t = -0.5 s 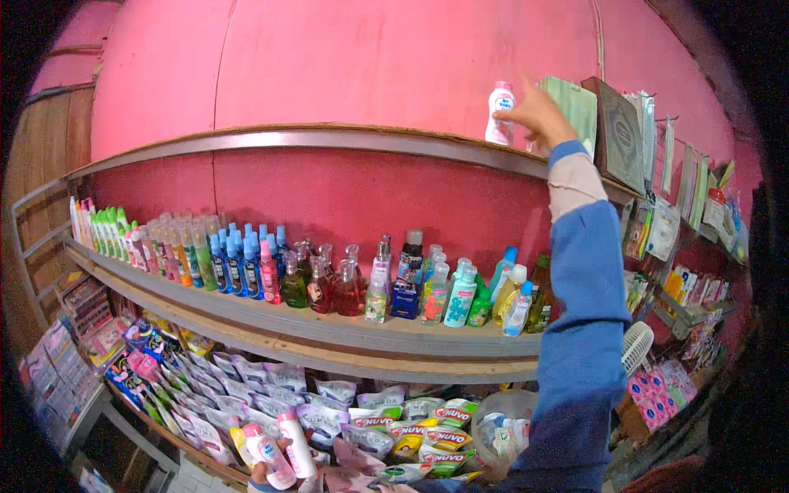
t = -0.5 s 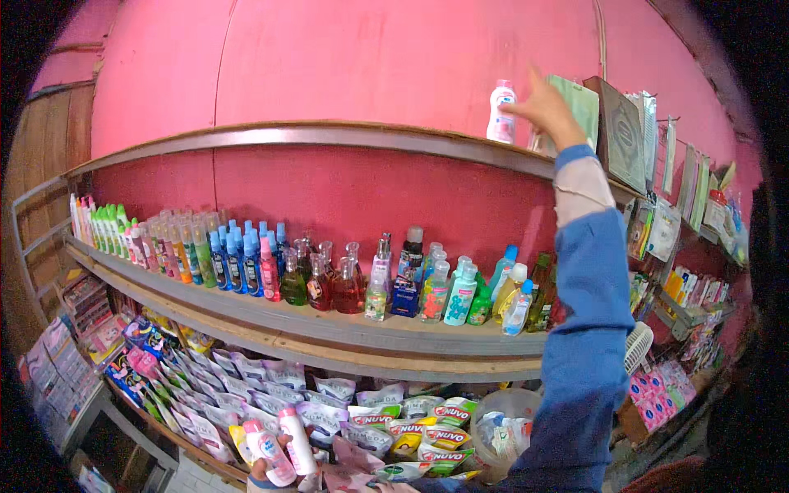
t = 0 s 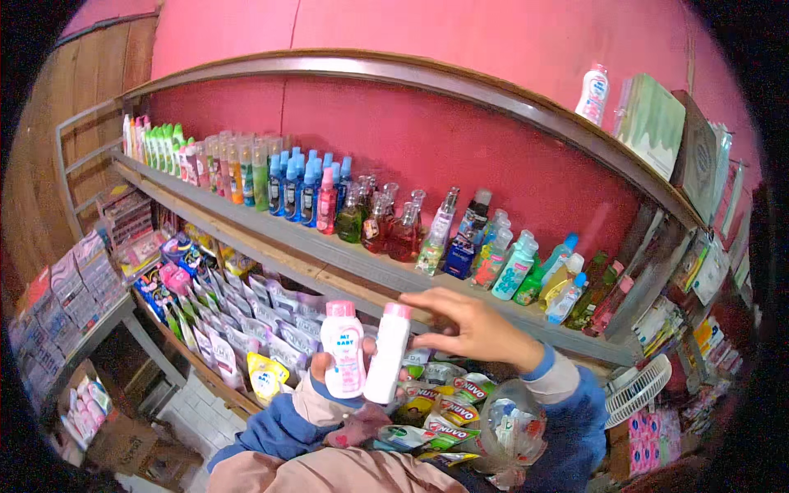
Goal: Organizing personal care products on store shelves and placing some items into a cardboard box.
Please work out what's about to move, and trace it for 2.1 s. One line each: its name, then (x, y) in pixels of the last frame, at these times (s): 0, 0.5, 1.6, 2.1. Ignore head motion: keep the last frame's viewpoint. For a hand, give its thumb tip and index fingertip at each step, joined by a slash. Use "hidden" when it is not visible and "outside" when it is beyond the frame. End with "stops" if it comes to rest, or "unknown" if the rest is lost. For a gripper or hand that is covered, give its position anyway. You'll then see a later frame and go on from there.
white baby powder bottle with pink cap: (388, 352) (414, 348) (604, 92) (600, 90)
white baby powder bottle with pink cap: (343, 350) (358, 361) hidden hidden
left hand: (317, 354)/(366, 348) (339, 369)/(385, 362) unknown
right hand: (423, 337)/(406, 294) (438, 343)/(423, 303) (605, 95)/(633, 59) (604, 94)/(625, 59)

